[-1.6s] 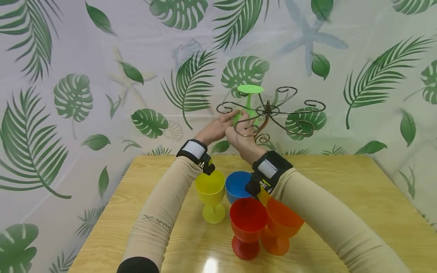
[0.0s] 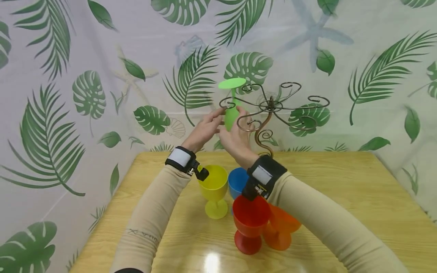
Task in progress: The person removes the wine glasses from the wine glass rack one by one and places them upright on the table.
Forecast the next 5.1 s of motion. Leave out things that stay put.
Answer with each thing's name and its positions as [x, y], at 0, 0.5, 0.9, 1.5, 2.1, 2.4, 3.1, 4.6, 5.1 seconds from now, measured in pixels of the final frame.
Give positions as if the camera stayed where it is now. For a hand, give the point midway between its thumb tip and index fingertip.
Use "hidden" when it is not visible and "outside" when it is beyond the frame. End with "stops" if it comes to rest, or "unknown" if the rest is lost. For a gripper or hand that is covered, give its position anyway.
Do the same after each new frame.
green plastic wine glass: [232, 113] [226, 115] [220, 117] [214, 124] [211, 129] [211, 133] [212, 145] [214, 168] [214, 170]
left hand: [230, 114] [225, 116] [223, 122] [219, 127] [217, 131] [216, 135] [215, 145] [213, 163] [207, 161]
right hand: [237, 118] [234, 120] [227, 123] [222, 130] [220, 139] [222, 146] [228, 158] [227, 189] [226, 190]

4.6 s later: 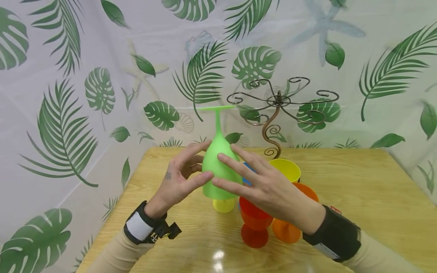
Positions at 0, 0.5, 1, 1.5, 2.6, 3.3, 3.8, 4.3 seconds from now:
green plastic wine glass: [221, 159] [220, 161] [223, 171] [228, 165] [222, 182] [222, 195] [222, 198] [223, 202]
left hand: [220, 155] [214, 152] [215, 154] [217, 161] [216, 172] [220, 184] [220, 188] [221, 191]
right hand: [234, 180] [232, 180] [237, 180] [244, 165] [236, 175] [235, 188] [235, 191] [234, 195]

